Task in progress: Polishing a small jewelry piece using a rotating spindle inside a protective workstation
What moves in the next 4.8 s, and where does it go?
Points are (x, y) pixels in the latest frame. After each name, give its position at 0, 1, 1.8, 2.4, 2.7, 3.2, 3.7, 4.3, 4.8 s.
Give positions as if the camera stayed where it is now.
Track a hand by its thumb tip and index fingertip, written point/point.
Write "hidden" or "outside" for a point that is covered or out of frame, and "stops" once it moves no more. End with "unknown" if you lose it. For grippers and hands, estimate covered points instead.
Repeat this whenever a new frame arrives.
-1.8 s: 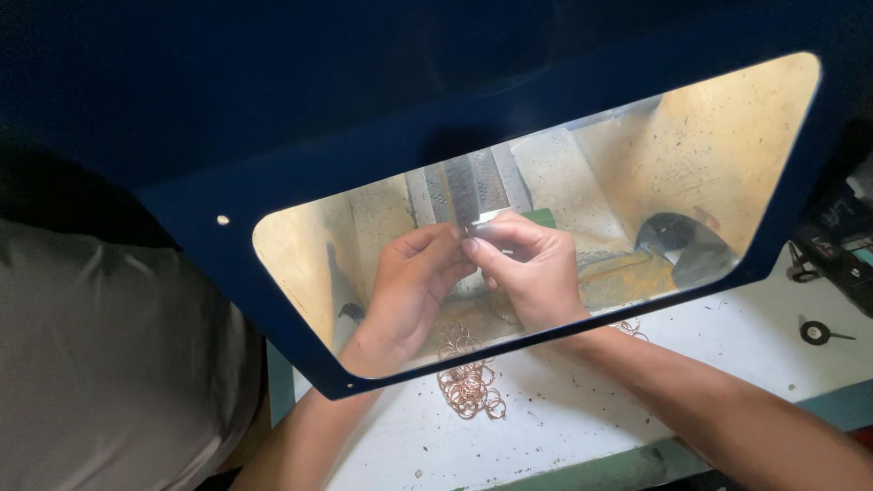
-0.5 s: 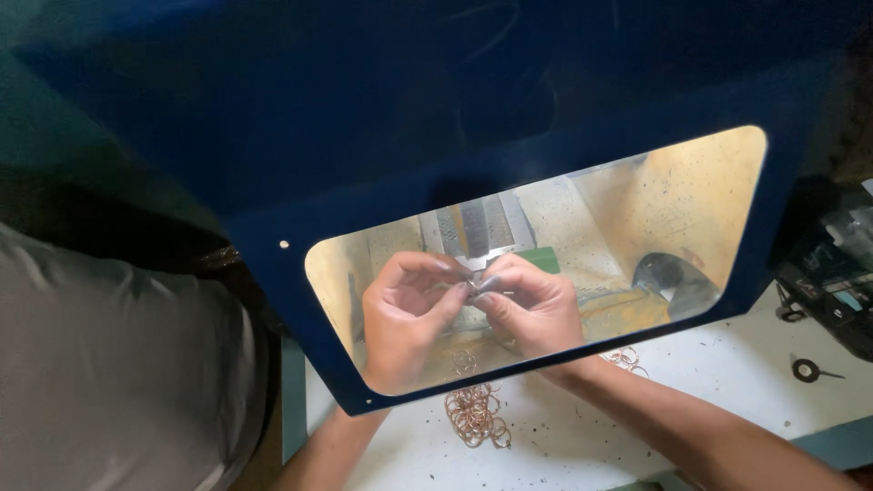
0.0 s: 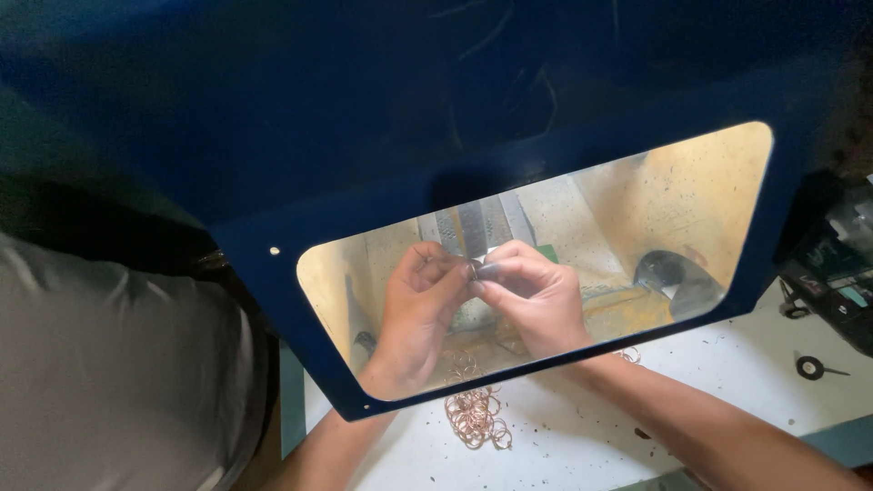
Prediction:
left hand: (468, 268)/(446, 260) (464, 275)/(451, 257) (470, 263)/(476, 262) (458, 261)/(456, 253) (457, 269)/(446, 248) (474, 299)/(450, 266) (462, 268)/(428, 236) (461, 259)/(443, 236) (461, 265)/(448, 241)
right hand: (469, 284)/(471, 276) (464, 290)/(470, 284) (467, 273)/(468, 266) (461, 264)/(462, 264) (462, 277)/(459, 276) (481, 276)/(476, 272) (477, 267)/(474, 267) (468, 275)/(468, 269) (474, 267)/(471, 267)

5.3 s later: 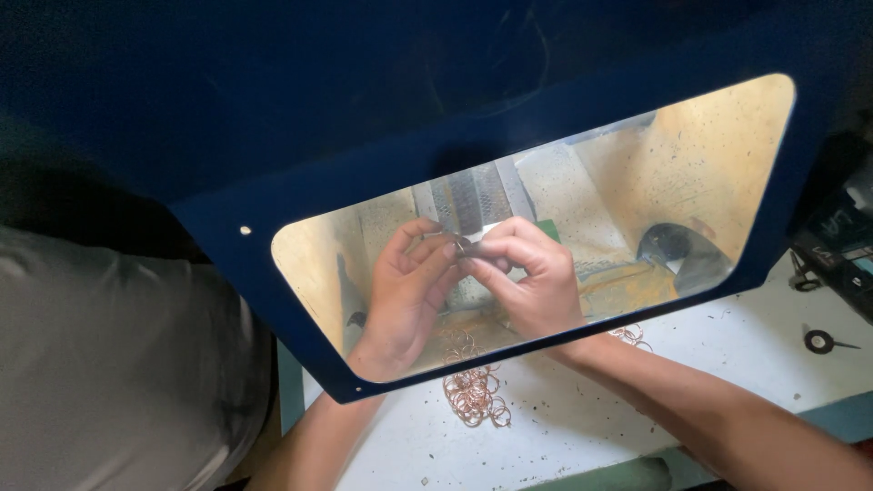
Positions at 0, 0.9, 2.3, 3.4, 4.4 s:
small metal ring: (462, 245) (464, 250) (469, 235) (480, 270) (476, 242)
left hand: (453, 247)/(440, 226) (463, 258)/(455, 248) (470, 241)/(454, 226) (479, 283)/(474, 273) (464, 239)/(440, 228)
right hand: (463, 257)/(464, 253) (469, 253)/(473, 250) (474, 237)/(468, 243) (483, 269)/(477, 260) (481, 240)/(482, 232)

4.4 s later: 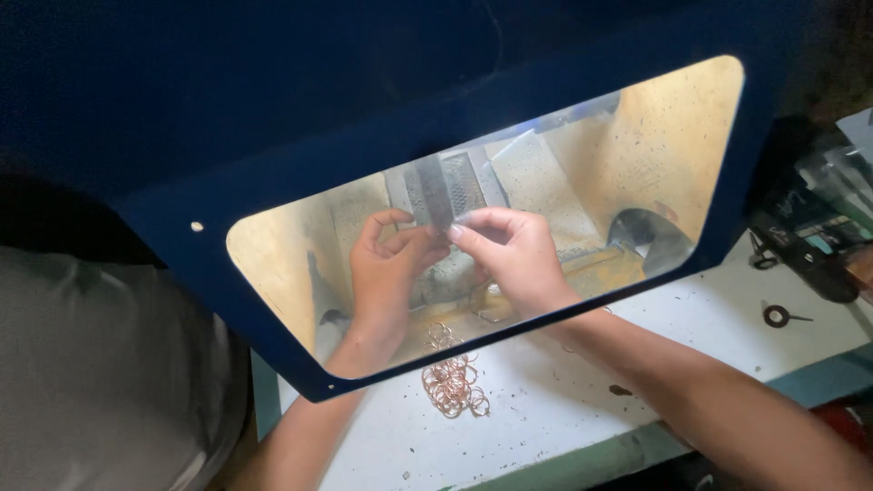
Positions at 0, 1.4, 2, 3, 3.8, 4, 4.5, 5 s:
small metal ring: hidden hidden hidden (445, 243) (439, 235) (434, 233) (428, 227) (427, 237)
left hand: (434, 230)/(410, 220) (384, 215)/(403, 214) (389, 215)/(405, 214) (427, 241)/(425, 235) (432, 234)/(424, 224) (429, 232)/(418, 221) (423, 228)/(410, 215) (423, 236)/(407, 221)
right hand: (451, 231)/(452, 223) (460, 338)/(458, 332) (465, 317)/(472, 327) (453, 251)/(448, 245) (447, 233)/(448, 246) (440, 232)/(444, 246) (432, 226)/(440, 248) (433, 240)/(434, 242)

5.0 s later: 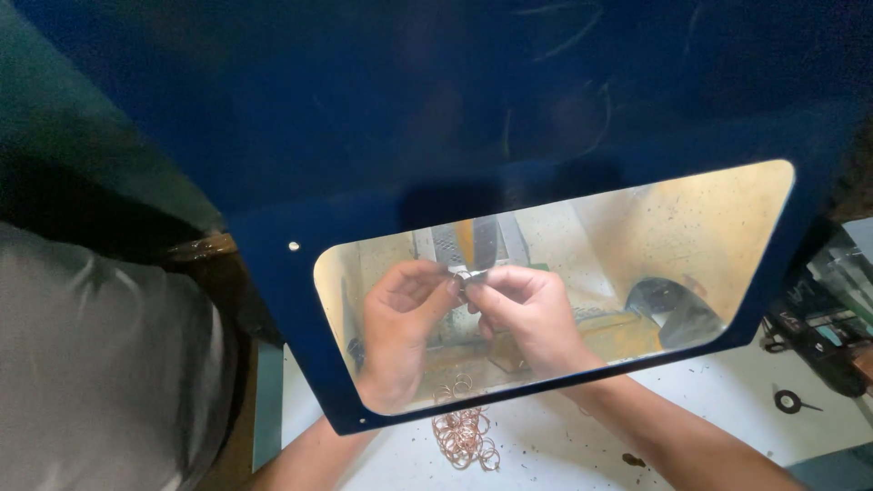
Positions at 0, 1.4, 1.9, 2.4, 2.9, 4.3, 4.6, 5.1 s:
left hand: (459, 283)/(443, 265) (473, 294)/(460, 272) (459, 274)/(448, 267) (455, 287)/(441, 274) (466, 268)/(454, 264) (473, 299)/(469, 282) (468, 277)/(453, 263) (472, 269)/(459, 258)
right hand: (466, 287)/(465, 288) (478, 289)/(482, 305) (468, 273)/(465, 287) (465, 296)/(468, 301) (471, 277)/(475, 283) (482, 292)/(481, 298) (473, 282)/(468, 288) (471, 278)/(464, 281)

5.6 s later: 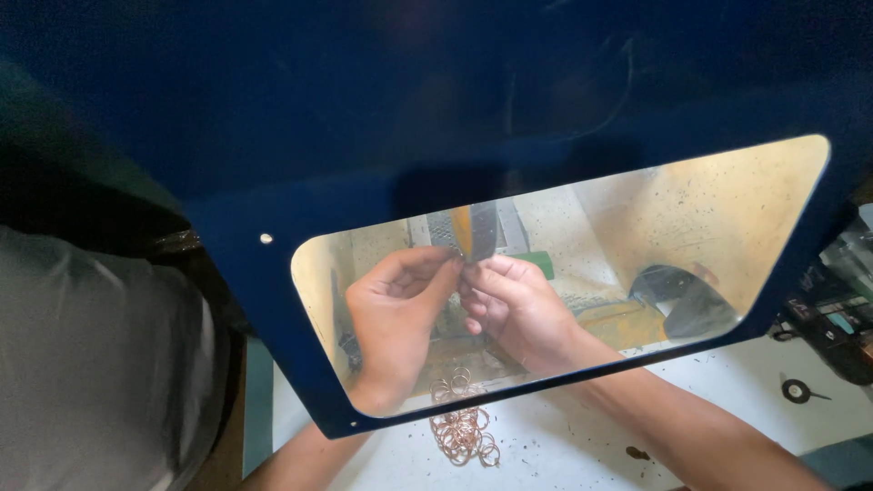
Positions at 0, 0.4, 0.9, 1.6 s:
small metal ring: (462, 261) (465, 279) (464, 274) (461, 267)
left hand: (459, 263)/(447, 251) (467, 290)/(458, 283) (462, 284)/(459, 279) (459, 278)/(454, 266)
right hand: (464, 268)/(459, 276) (465, 284)/(464, 300) (464, 282)/(464, 301) (463, 279)/(466, 293)

